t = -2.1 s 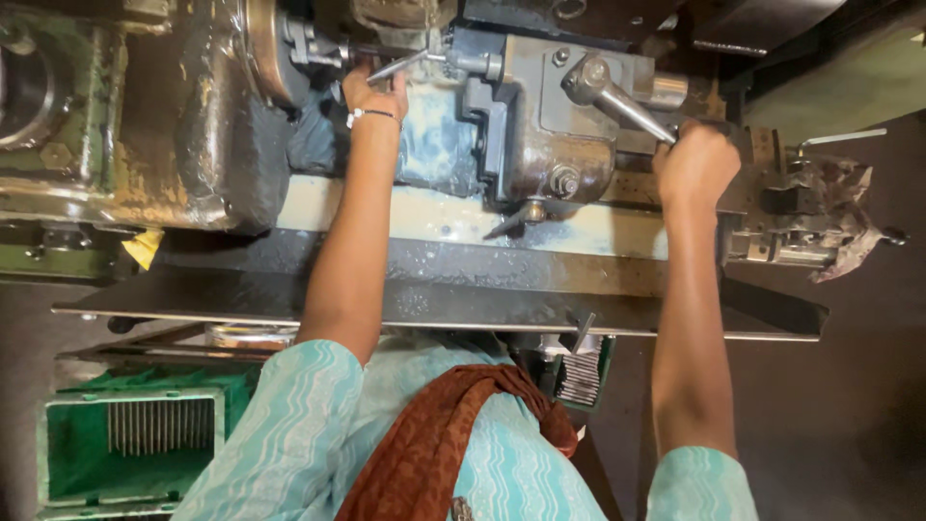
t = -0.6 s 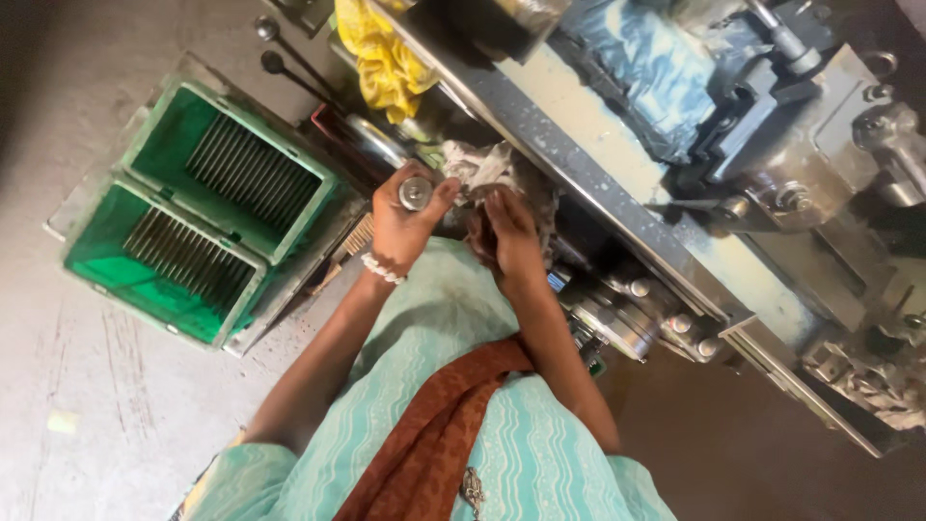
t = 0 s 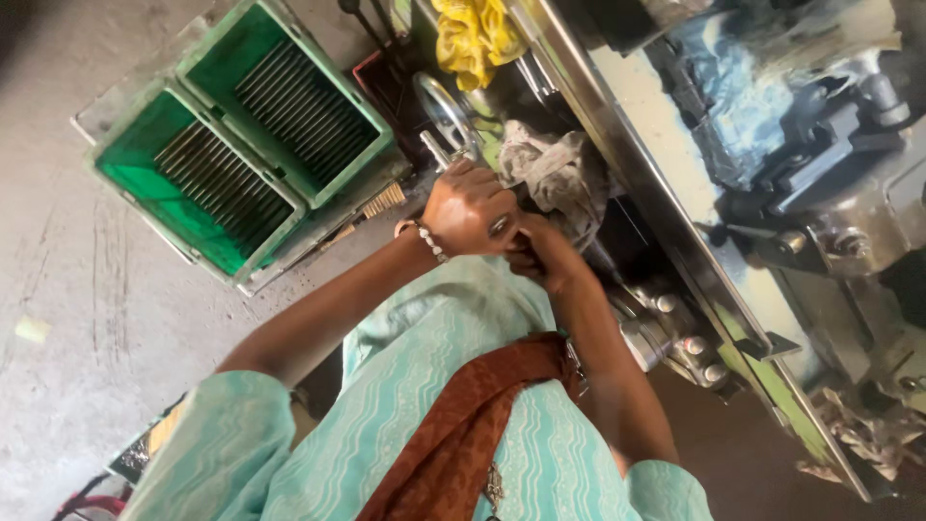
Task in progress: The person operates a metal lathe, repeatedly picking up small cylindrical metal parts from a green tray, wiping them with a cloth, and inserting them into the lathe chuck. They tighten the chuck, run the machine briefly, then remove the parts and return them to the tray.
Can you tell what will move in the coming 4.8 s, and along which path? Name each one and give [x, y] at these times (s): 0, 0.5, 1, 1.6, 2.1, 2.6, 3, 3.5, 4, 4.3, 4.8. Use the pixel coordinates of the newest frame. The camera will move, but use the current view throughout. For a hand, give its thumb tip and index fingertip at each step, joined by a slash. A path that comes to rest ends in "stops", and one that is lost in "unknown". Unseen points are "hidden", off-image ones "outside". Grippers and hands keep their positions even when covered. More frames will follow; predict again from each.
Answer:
steel shaft: [499, 226] [434, 196] [309, 142] hidden hidden hidden hidden hidden hidden hidden hidden
steel shaft: hidden hidden hidden hidden [231, 196] [499, 209] [552, 214] [554, 284] [528, 235] [505, 240] [536, 196]
round metal drive collar: [510, 164] [491, 163] [563, 239] [549, 280] [559, 244] [573, 189] [581, 205] [575, 191] [568, 177] [554, 195] [558, 170]
small metal hex key: hidden [506, 172] [586, 262] [576, 290] [557, 286] [575, 261] [597, 230] hidden hidden hidden [590, 210]
left hand: [513, 215]/[501, 215] [461, 168]/[449, 187] [316, 153]/[319, 130] [261, 242]/[267, 233] [241, 201]/[238, 189] [534, 160]/[543, 169] [568, 189]/[579, 191] [541, 307]/[560, 274] [557, 162]/[532, 211] [544, 175]/[528, 219] [589, 200]/[561, 192]
right hand: [513, 221]/[519, 235] [498, 164]/[506, 155] [577, 255]/[582, 254] [567, 287]/[572, 283] [548, 283]/[553, 279] [591, 178]/[593, 173] [604, 231]/[608, 226] [559, 278]/[539, 268] [601, 227]/[612, 220] [580, 235]/[595, 223] [585, 225]/[604, 221]

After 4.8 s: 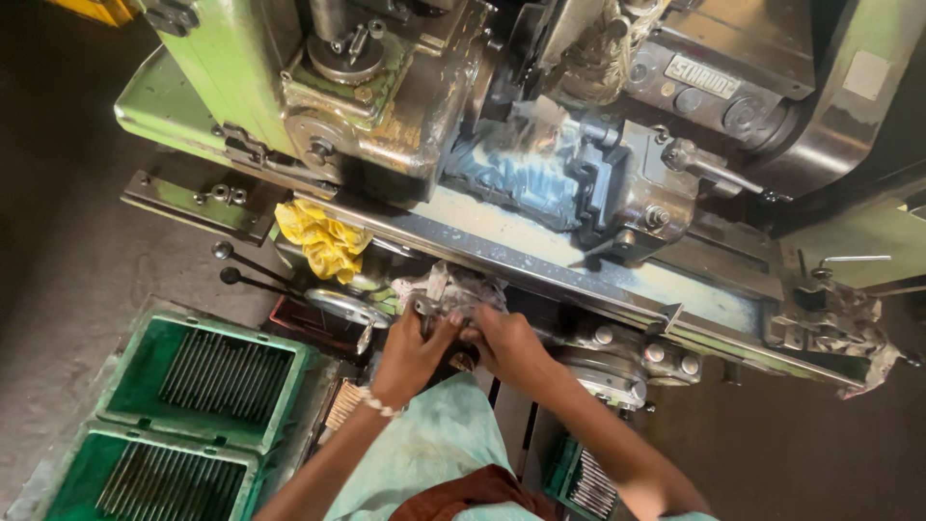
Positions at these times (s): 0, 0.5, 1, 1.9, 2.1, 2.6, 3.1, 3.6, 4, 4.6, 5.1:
steel shaft: [418, 333] [425, 297] [468, 269] [513, 253] [516, 249] [529, 243] [528, 244] [529, 246] [532, 247] [538, 241] [557, 232]
round metal drive collar: [421, 307] [425, 288] [470, 257] [517, 246] [521, 241] [535, 233] [532, 234] [533, 236] [536, 238] [543, 231] [564, 222]
small metal hex key: [460, 321] [476, 310] [515, 274] [557, 267] [560, 257] [572, 253] [569, 255] [571, 257] [572, 259] [577, 255] [598, 246]
left hand: [455, 314]/[438, 318] [458, 301]/[441, 320] [504, 267]/[498, 268] [537, 250]/[521, 279] [542, 244]/[520, 282] [555, 236]/[539, 268] [554, 241]/[539, 272] [552, 243]/[534, 270] [555, 243]/[532, 273] [564, 239]/[541, 273] [585, 228]/[565, 260]
right hand: [464, 333]/[474, 323] [478, 307]/[504, 304] [525, 273]/[533, 290] [571, 266]/[566, 279] [575, 260]/[571, 273] [582, 256]/[578, 265] [581, 257]/[576, 268] [580, 258]/[575, 267] [582, 258]/[578, 267] [587, 257]/[583, 265] [609, 244]/[605, 257]

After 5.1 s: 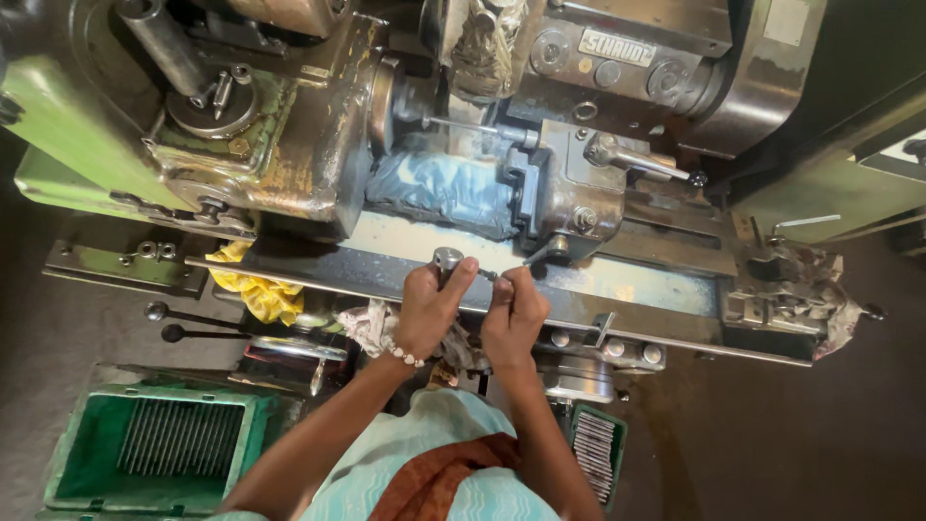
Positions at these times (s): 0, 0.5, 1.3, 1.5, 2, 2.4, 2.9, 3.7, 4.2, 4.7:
steel shaft: [460, 124] [460, 124] [460, 124] [460, 124] [460, 164] [456, 158] [462, 150] [452, 160] [427, 166] [293, 321]
steel shaft: [444, 272] [461, 265] [479, 168] [481, 153] [472, 165] [466, 143] [479, 133] [472, 127] stops
round metal drive collar: [447, 260] [457, 216] hidden hidden hidden [431, 129] [440, 119] stops
round metal drive collar: [425, 120] [425, 120] [425, 120] [425, 120] [432, 139] [415, 150] [420, 145] [418, 153] [419, 124] [295, 316]
small metal hex key: [492, 276] [616, 237] hidden hidden hidden hidden hidden [758, 218] hidden hidden
steel tailstock lever with black knob: [648, 164] [648, 164] [664, 161] [661, 157] [659, 166] stops
left hand: [471, 263]/[459, 299] [473, 225]/[469, 236] [465, 145]/[465, 141] [470, 136]/[468, 134] [459, 138]/[460, 131] [444, 137]/[439, 131] [448, 131]/[447, 126] [440, 126]/[447, 124] [435, 134]/[431, 137] [325, 306]/[315, 306]
right hand: [501, 274]/[502, 287] [611, 235]/[607, 244] [696, 180]/[709, 178] [693, 168]/[706, 165] [682, 189]/[700, 188] [689, 186]/[703, 184] [698, 182]/[710, 181] [738, 224]/[761, 228] [571, 342]/[571, 346] [497, 348]/[495, 336]

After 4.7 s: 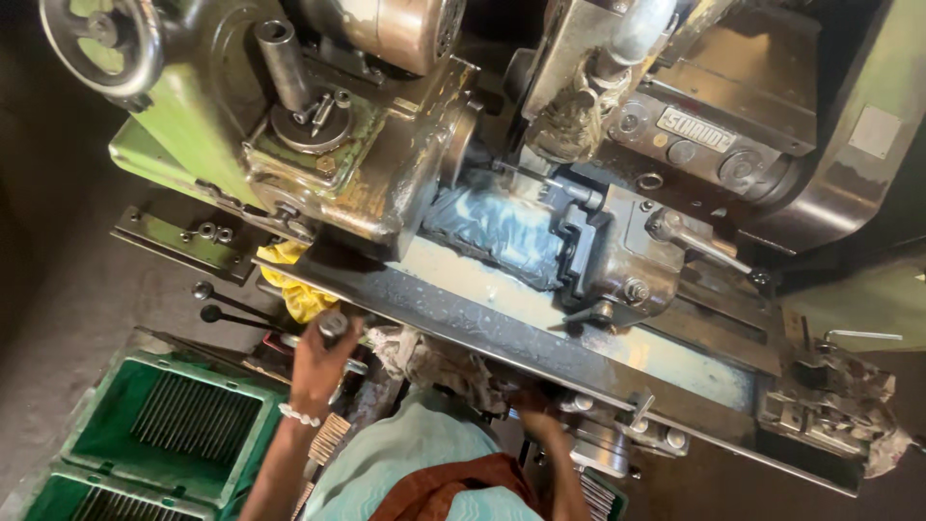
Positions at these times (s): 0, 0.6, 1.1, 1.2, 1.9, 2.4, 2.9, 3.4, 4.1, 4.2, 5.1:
steel shaft: [331, 330] [346, 373] [382, 416] [382, 412] [362, 368] [325, 411] [204, 415] [204, 441] hidden hidden hidden
round metal drive collar: [333, 324] [346, 371] hidden hidden hidden [417, 374] [433, 406] [370, 436] [358, 454] [361, 457] [344, 428]
left hand: [363, 320]/[353, 318] [379, 356]/[375, 359] [402, 401]/[386, 399] [403, 397]/[391, 398] [380, 354]/[376, 356] [343, 367]/[344, 372] [221, 409]/[215, 401] [213, 443]/[214, 429] [212, 490]/[212, 483] [215, 492]/[215, 486] [312, 414]/[325, 415]
right hand: [512, 391]/[512, 378] [409, 356]/[393, 368] [421, 385]/[422, 404] [415, 384]/[422, 410] [386, 373]/[395, 401] [428, 362]/[433, 352] [443, 416]/[448, 408] [402, 451]/[405, 438] [396, 454]/[396, 441] [398, 458]/[399, 446] [356, 432]/[358, 424]

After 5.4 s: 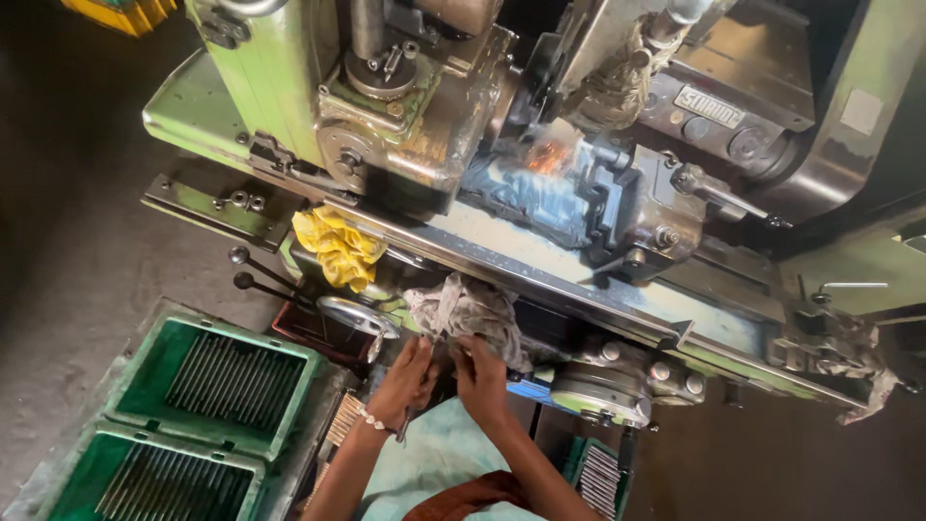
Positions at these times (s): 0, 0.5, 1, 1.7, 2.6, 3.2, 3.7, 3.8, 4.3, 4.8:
steel shaft: [414, 394] [420, 382] [420, 388] [421, 398] [412, 401] [439, 322] [490, 272] [491, 304] [528, 239] [563, 206]
round metal drive collar: [446, 344] [436, 344] [428, 342] [414, 340] [419, 350] [440, 312] [490, 262] [506, 253] [531, 225] [566, 197]
small metal hex key: hidden hidden hidden [451, 348] [453, 357] [492, 329] [537, 279] [545, 271] [571, 241] [596, 218]
left hand: [424, 341]/[429, 356] [423, 343]/[435, 337] [479, 425]/[479, 407] [432, 338]/[432, 342] [451, 357]/[439, 357] [469, 316]/[460, 336] [518, 266]/[505, 288] [526, 258]/[508, 287] [561, 229]/[538, 258] [586, 202]/[565, 229]
right hand: [454, 350]/[457, 342] [458, 354]/[461, 346] [483, 401]/[478, 403] [460, 349]/[461, 338] [461, 374]/[469, 361] [488, 323]/[504, 321] [543, 280]/[545, 290] [553, 277]/[554, 284] [578, 248]/[581, 257] [606, 222]/[601, 232]

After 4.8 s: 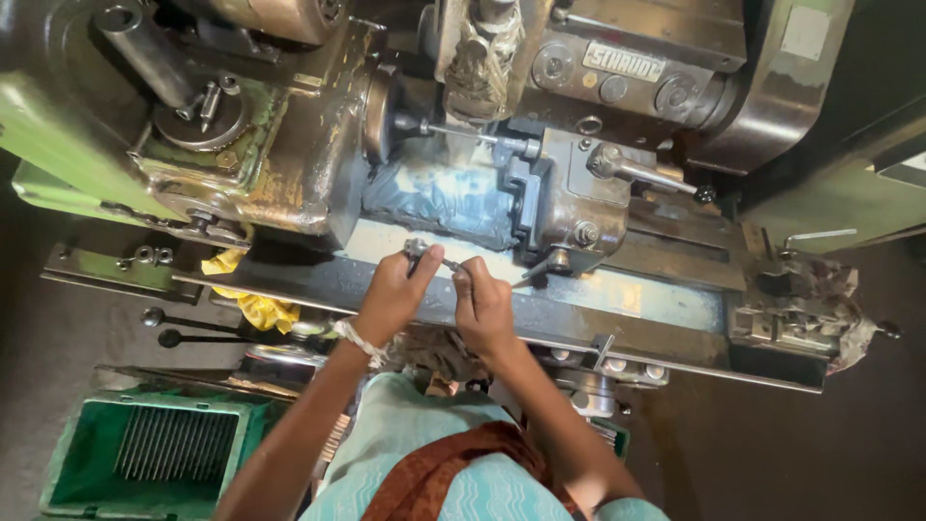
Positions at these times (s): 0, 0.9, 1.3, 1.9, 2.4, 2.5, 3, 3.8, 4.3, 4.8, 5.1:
steel shaft: [460, 133] [460, 133] [460, 133] [460, 133] [460, 160] [459, 178] [458, 157] [456, 153] [441, 168] [400, 164] [237, 235]
steel shaft: [414, 260] [475, 208] [465, 186] [487, 179] [472, 150] [470, 170] [473, 140] [473, 131] [468, 133] [472, 126] [472, 126]
round metal drive collar: [424, 127] [424, 127] [424, 127] [424, 127] [430, 139] [431, 142] [417, 144] [418, 146] [406, 156] [393, 115] [238, 224]
round metal drive collar: [415, 249] [462, 166] hidden hidden hidden hidden [440, 125] [433, 126] [428, 128] [436, 121] [436, 121]
small metal hex key: [453, 266] [703, 202] hidden hidden hidden hidden hidden hidden hidden hidden hidden
left hand: [438, 251]/[424, 283] [470, 161]/[473, 179] [461, 146]/[464, 154] [472, 149]/[473, 150] [457, 123]/[458, 120] [459, 137]/[462, 134] [449, 131]/[449, 128] [443, 131]/[447, 120] [429, 134]/[433, 132] [413, 138]/[414, 132] [260, 235]/[263, 240]
right hand: [463, 270]/[463, 279] [686, 193]/[700, 208] [698, 203]/[708, 199] [695, 195]/[708, 191] [685, 206]/[698, 207] [689, 203]/[702, 203] [697, 199]/[713, 199] [686, 206]/[700, 206] [760, 293]/[759, 293] [554, 362]/[556, 359] [567, 382]/[569, 375]

